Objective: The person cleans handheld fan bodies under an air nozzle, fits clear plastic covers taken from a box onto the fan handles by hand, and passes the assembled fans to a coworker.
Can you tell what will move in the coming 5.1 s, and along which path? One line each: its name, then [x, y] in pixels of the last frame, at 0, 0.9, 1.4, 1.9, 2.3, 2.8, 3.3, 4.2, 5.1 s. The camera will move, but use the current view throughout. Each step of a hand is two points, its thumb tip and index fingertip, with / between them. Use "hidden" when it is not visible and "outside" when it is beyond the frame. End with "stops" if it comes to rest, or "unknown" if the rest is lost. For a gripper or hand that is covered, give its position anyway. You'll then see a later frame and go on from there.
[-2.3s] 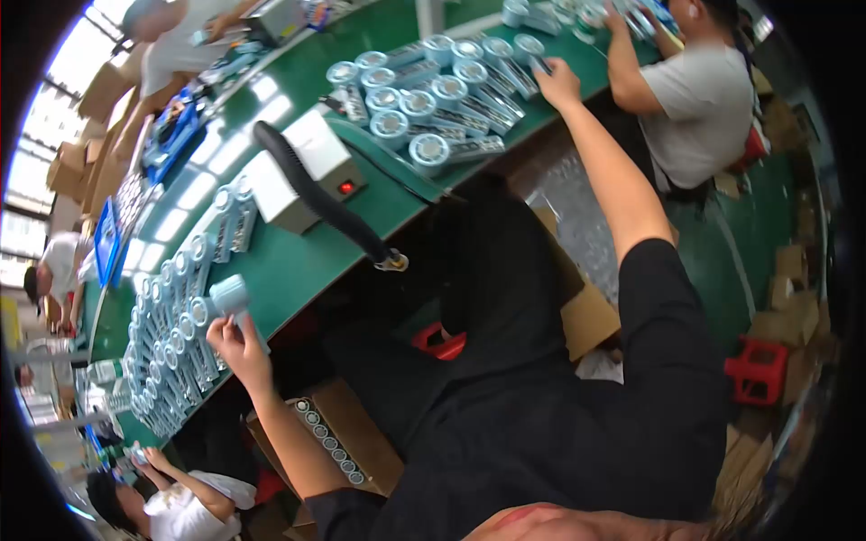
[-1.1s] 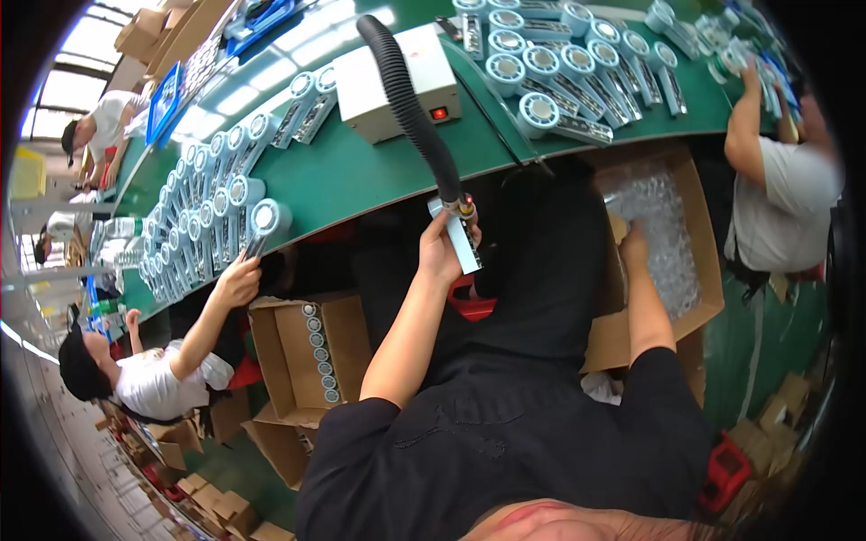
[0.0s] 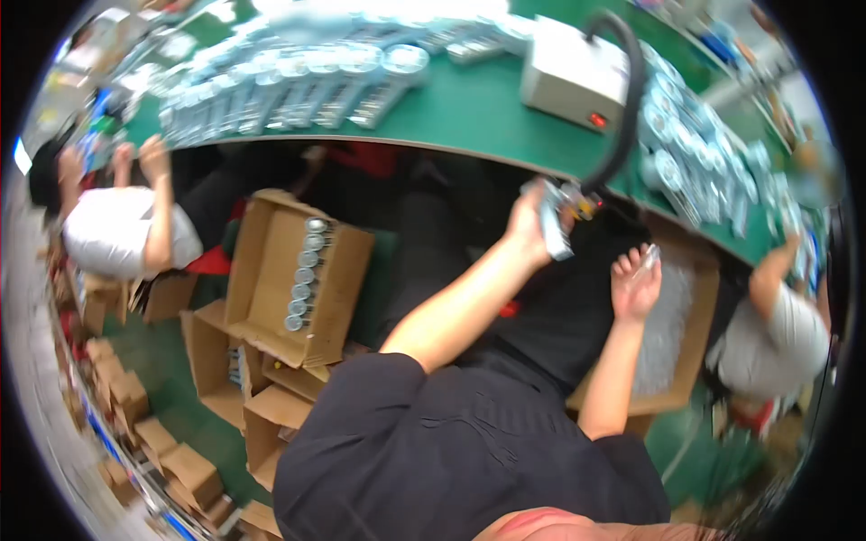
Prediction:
light blue handheld fan: [551, 219] [546, 213] [553, 202] [542, 197] [503, 208] [445, 252] [455, 225] [475, 250] [464, 261]
clear plastic cover: [647, 261] hidden hidden hidden hidden hidden hidden [510, 332] [507, 334]
left hand: [547, 186]/[561, 190] [553, 216]/[552, 207] [558, 207]/[559, 200] [553, 209]/[557, 202] [511, 200]/[520, 194] [427, 229]/[448, 218] [432, 203]/[453, 183] [433, 198]/[466, 194] [429, 210]/[459, 212]
right hand: [655, 261]/[646, 246] [564, 216]/[546, 209] [560, 205]/[548, 193] [558, 215]/[548, 200] [540, 199]/[527, 194] [550, 203]/[534, 201] [518, 288]/[530, 244] [497, 339]/[532, 336] [487, 343]/[520, 339]

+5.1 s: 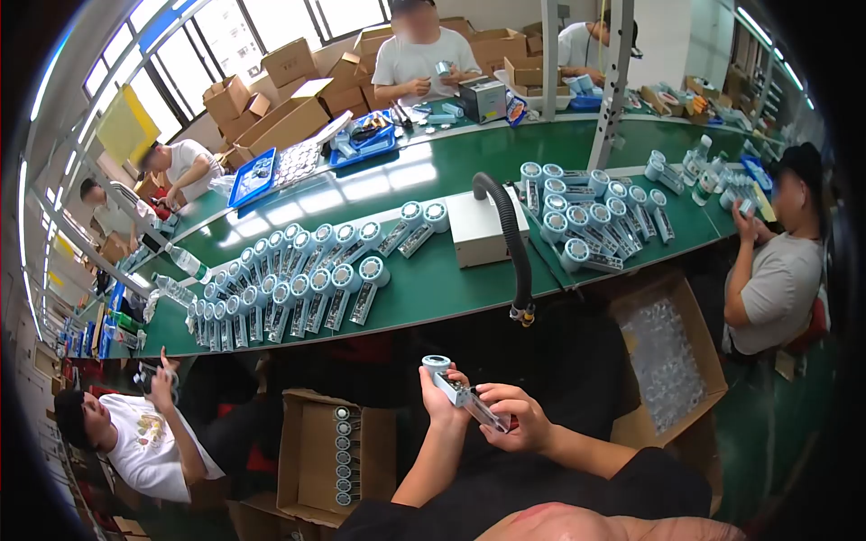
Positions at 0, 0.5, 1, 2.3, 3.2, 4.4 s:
light blue handheld fan: [453, 387] [464, 388] [501, 374] [545, 470] [559, 447] [687, 248]
clear plastic cover: [490, 413] [498, 414] [522, 377] [562, 466] hidden hidden
left hand: [422, 367]/[443, 361] [428, 372]/[448, 367] [467, 372]/[478, 364] [536, 461]/[552, 460] [558, 432]/[562, 425] [417, 317]/[406, 301]
right hand: [484, 426]/[495, 409] [492, 430]/[503, 411] [522, 398]/[520, 369] [592, 462]/[578, 470] [583, 406]/[578, 403] [676, 256]/[681, 250]

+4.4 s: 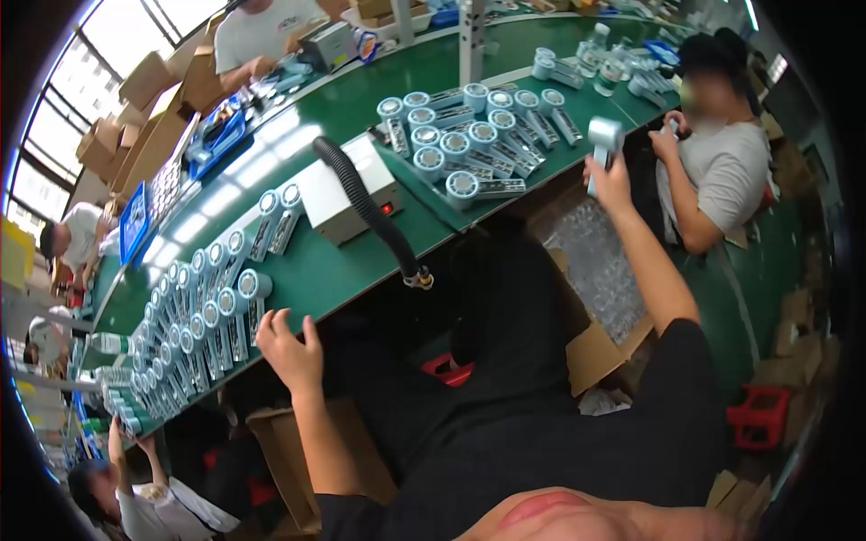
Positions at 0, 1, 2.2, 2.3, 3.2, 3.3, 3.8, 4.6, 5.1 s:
light blue handheld fan: [602, 149] [578, 108] stops
light blue handheld fan: [254, 303] [286, 321] [425, 308] [422, 309] [425, 304] [426, 306] [419, 305] [421, 311] [425, 338]
left hand: [305, 323]/[287, 313] [287, 326]/[265, 308] [415, 291]/[418, 284] [407, 292]/[412, 286] [406, 285]/[416, 284] [407, 288]/[416, 288] [393, 293]/[417, 282] [397, 300]/[422, 296] [407, 329]/[428, 321]
right hand: [590, 161]/[595, 152] [599, 207]/[604, 201] [548, 267]/[549, 260] [548, 267]/[549, 260] [554, 261]/[559, 256] [554, 263]/[559, 258] [557, 275]/[563, 273] [599, 272]/[599, 271] [601, 293]/[592, 274]

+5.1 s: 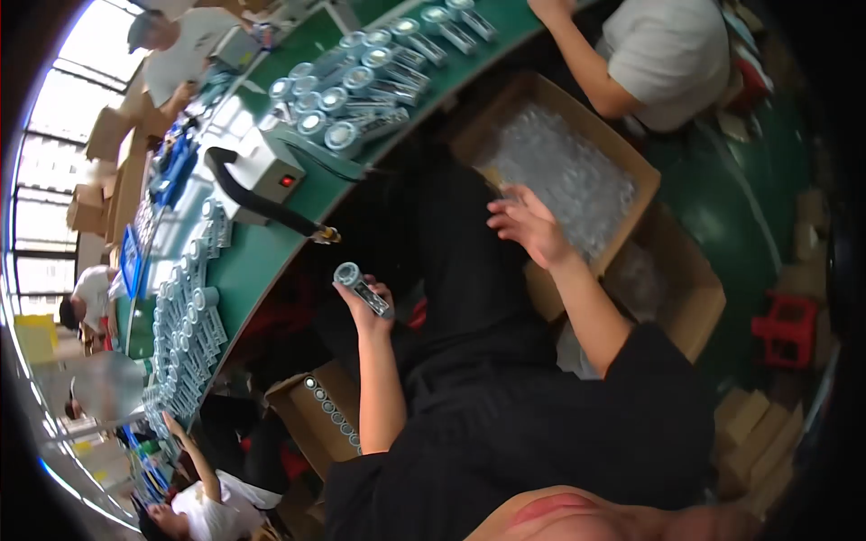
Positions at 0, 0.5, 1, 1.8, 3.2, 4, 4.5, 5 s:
light blue handheld fan: [361, 288] [350, 251] [347, 241] [364, 254] [238, 372] [300, 375] [298, 435] [297, 446]
clear plastic cover: [511, 197] hidden hidden hidden [289, 352] [301, 360] [303, 421] [300, 435]
left hand: [337, 284]/[358, 272] [331, 241]/[341, 231] [310, 234]/[322, 220] [344, 246]/[344, 235] [226, 394]/[216, 382] [266, 360]/[289, 354] [294, 439]/[309, 417] [282, 439]/[298, 430]
right hand: [514, 208]/[504, 188] [434, 215]/[420, 194] [373, 226]/[365, 231] [378, 232]/[368, 241] [295, 361]/[283, 347] [284, 337]/[298, 339] [299, 419]/[310, 418] [307, 431]/[322, 436]

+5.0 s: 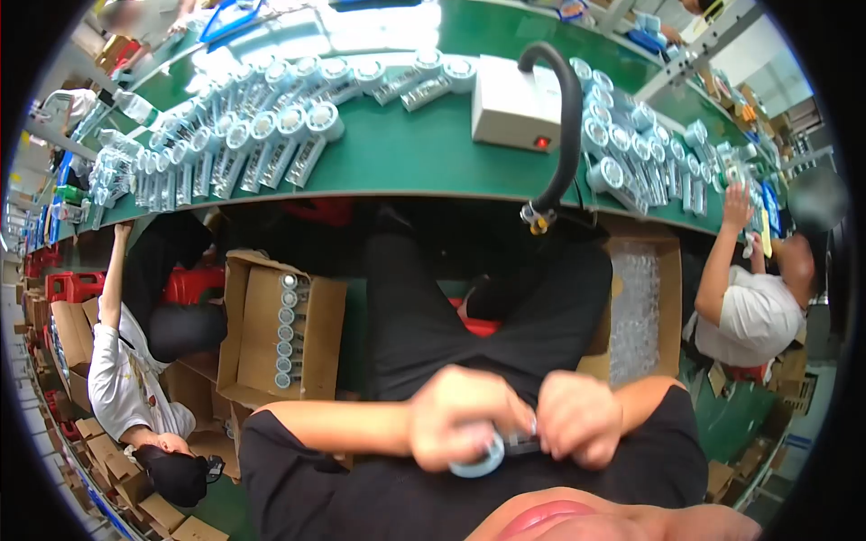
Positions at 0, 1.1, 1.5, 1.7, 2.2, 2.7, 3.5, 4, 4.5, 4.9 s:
light blue handheld fan: [495, 446] [498, 341] [475, 341] [477, 337] [477, 369] [493, 445] [507, 422] [538, 425] [545, 466] [603, 445]
clear plastic cover: [522, 438] [528, 330] [504, 327] [506, 324] [507, 363] hidden hidden [581, 428] [603, 432] [619, 433]
left hand: [492, 435]/[506, 427] [450, 282]/[478, 311] [431, 279]/[463, 306] [436, 275]/[468, 303] [454, 311]/[476, 342] [497, 441]/[502, 442] [479, 357]/[502, 395] [477, 352]/[511, 387] [531, 442]/[545, 445] [591, 446]/[588, 445]
right hand: [578, 443]/[550, 447] [545, 295]/[527, 316] [509, 290]/[496, 310] [509, 292]/[501, 308] [506, 381]/[499, 370] [508, 457]/[509, 432] [541, 399]/[523, 408] [620, 442]/[577, 426] [595, 492]/[573, 470] [656, 392]/[620, 385]

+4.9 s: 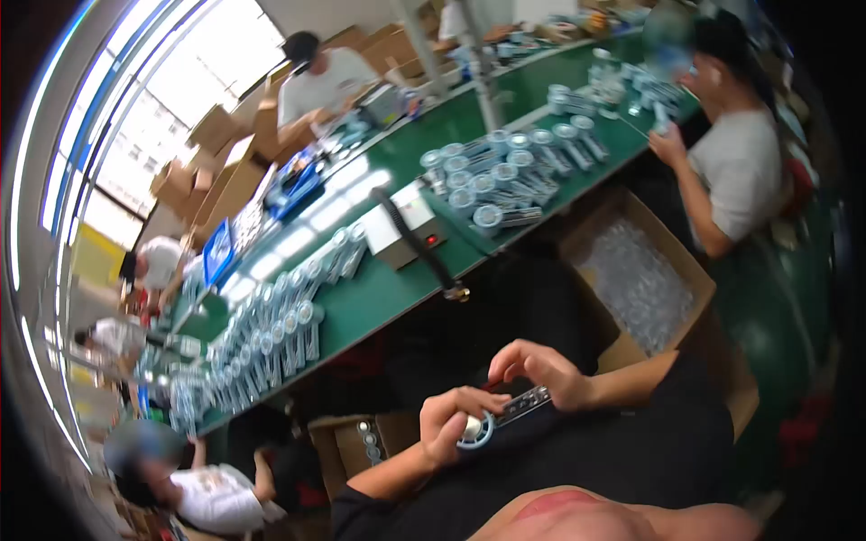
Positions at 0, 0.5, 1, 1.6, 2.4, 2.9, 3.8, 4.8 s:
light blue handheld fan: [498, 417] [476, 323] [387, 322] [404, 336] [457, 358] [455, 329] [333, 308] [560, 246]
clear plastic cover: [522, 403] [497, 320] [463, 324] [427, 327] [478, 356] hidden hidden hidden
left hand: [464, 419]/[482, 421] [459, 305]/[477, 307] [366, 295]/[387, 305] [379, 323]/[398, 322] [413, 324]/[444, 324] [470, 332]/[461, 324] [341, 311]/[331, 309] [563, 281]/[556, 253]
right hand: [528, 357]/[501, 369] [488, 296]/[480, 315] [408, 329]/[406, 338] [427, 297]/[412, 313] [481, 371]/[488, 377] [475, 363]/[468, 333] [567, 307]/[566, 303] [548, 262]/[545, 246]

